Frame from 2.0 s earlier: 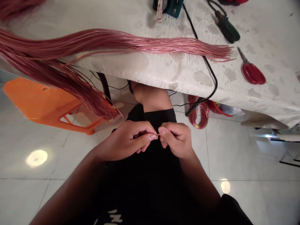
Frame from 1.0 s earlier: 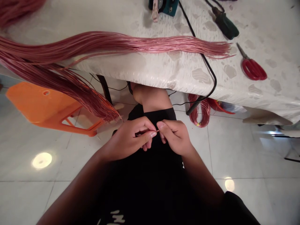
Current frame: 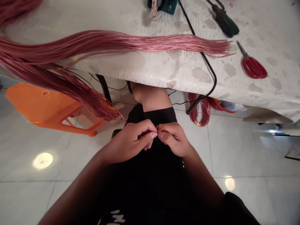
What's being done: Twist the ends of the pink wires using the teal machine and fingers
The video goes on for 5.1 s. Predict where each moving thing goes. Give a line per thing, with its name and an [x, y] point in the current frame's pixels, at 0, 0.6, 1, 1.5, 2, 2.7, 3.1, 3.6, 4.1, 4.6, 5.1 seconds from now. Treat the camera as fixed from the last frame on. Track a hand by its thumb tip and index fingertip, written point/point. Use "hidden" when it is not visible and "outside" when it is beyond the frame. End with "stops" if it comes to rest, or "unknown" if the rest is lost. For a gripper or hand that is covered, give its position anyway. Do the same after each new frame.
single pink wire: [158, 131] [158, 132] [157, 132] [157, 132] [156, 130] [157, 131] [157, 131] [156, 130] [154, 126] stops
left hand: [154, 132]/[153, 139] [154, 133]/[152, 140] [153, 133]/[153, 140] [153, 133]/[153, 140] [152, 132]/[152, 133] [154, 131]/[155, 134] [153, 131]/[155, 133] [152, 131]/[153, 133] [148, 125]/[145, 132] [149, 124]/[147, 130] [150, 124]/[148, 131]
right hand: [159, 131]/[164, 144] [159, 131]/[163, 142] [159, 131]/[162, 140] [160, 131]/[162, 140] [159, 131]/[162, 139] [159, 130]/[164, 141] [160, 130]/[163, 141] [159, 131]/[162, 139] [155, 128]/[156, 135] [155, 126]/[156, 132] [155, 126]/[157, 132]

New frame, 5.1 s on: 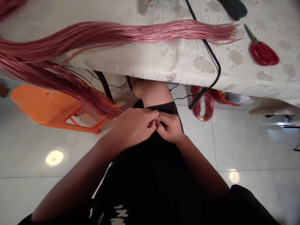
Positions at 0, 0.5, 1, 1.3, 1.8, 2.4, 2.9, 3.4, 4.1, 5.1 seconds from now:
single pink wire: [157, 121] [154, 121] [153, 122] [152, 123] [153, 122] [154, 122] [153, 123] [151, 124] [152, 125] [145, 119]
left hand: [151, 120]/[148, 127] [148, 120]/[147, 125] [148, 123]/[146, 128] [147, 124]/[145, 127] [150, 125]/[146, 126] [153, 121]/[148, 123] [150, 124]/[146, 128] [146, 125]/[142, 129] [150, 127]/[146, 129] [137, 115]/[129, 117]

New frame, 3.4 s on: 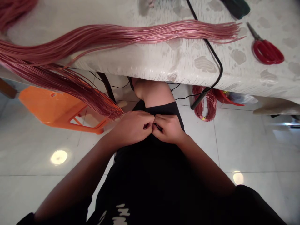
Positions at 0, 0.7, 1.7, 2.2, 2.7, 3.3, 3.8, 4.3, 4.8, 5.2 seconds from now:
single pink wire: [153, 124] [153, 124] [147, 119] [139, 122] [158, 118] [160, 116] [156, 120] [155, 114] [157, 117] [156, 118]
left hand: [148, 125]/[144, 129] [152, 127]/[148, 129] [139, 115]/[131, 117] [124, 110]/[119, 113] [156, 118]/[158, 121] [157, 119]/[160, 119] [153, 119]/[153, 123] [153, 114]/[154, 117] [155, 118]/[157, 120] [155, 120]/[156, 123]
right hand: [154, 124]/[156, 128] [155, 126]/[156, 130] [162, 122]/[158, 127] [162, 122]/[158, 126] [160, 120]/[160, 128] [165, 115]/[163, 114] [160, 115]/[160, 122] [158, 118]/[160, 123] [160, 116]/[158, 121] [158, 116]/[158, 120]

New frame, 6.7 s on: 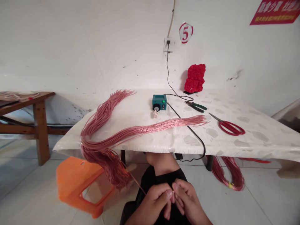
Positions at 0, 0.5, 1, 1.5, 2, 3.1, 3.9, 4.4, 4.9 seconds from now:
single pink wire: [140, 186] [138, 184] [139, 184] [144, 183] [149, 184] [150, 185] [148, 187] stops
left hand: [171, 188]/[172, 203] [167, 201]/[167, 219] [170, 211]/outside [171, 208]/[169, 224] [167, 202]/[169, 216] [170, 202]/[172, 218] [170, 209]/[171, 219] [169, 210]/[171, 221] [171, 213]/outside
right hand: [173, 183]/[174, 199] [173, 191]/[178, 208] [167, 200]/[175, 217] [173, 199]/[180, 223] [171, 194]/[174, 216] [176, 193]/[179, 217] [173, 201]/[177, 216] [170, 202]/[175, 217] [172, 206]/[178, 219]

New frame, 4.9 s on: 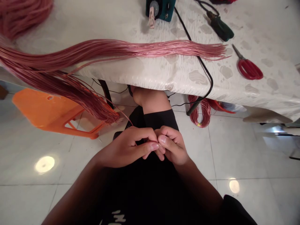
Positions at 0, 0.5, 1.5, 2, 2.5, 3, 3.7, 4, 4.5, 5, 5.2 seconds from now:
single pink wire: [131, 122] [129, 121] [129, 121] [129, 121] [126, 122] [124, 123] [119, 122] [114, 125] [116, 118] [125, 42] [112, 23]
left hand: [157, 144]/[155, 153] [158, 136]/[158, 143] [159, 136]/[159, 143] [158, 135]/[158, 143] [155, 134]/[155, 140] [155, 132]/[153, 140] [152, 133]/[151, 140] [150, 138]/[147, 144] [151, 129]/[147, 139] [143, 44]/[139, 57] outside
right hand: [159, 139]/[164, 148] [160, 132]/[162, 142] [160, 130]/[162, 141] [159, 130]/[162, 139] [157, 129]/[161, 139] [156, 128]/[159, 137] [154, 129]/[157, 139] [152, 133]/[156, 143] [153, 125]/[159, 137] [183, 44]/[181, 60] outside

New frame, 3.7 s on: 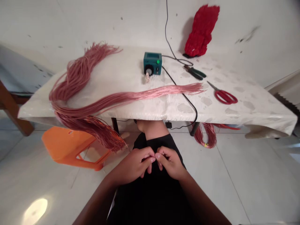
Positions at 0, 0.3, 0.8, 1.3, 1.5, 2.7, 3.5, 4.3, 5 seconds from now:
single pink wire: [128, 149] [125, 153] [126, 147] [133, 99] [126, 90] [124, 94] stops
left hand: [155, 158]/[154, 164] [153, 162]/[151, 168] [153, 154]/[150, 163] [143, 98]/[142, 104] [141, 65]/[140, 69] [140, 70]/[139, 73] stops
right hand: [156, 154]/[160, 163] [154, 157]/[159, 167] [154, 150]/[161, 161] [166, 97]/[167, 104] [163, 64]/[162, 65] [156, 60]/[155, 61] stops

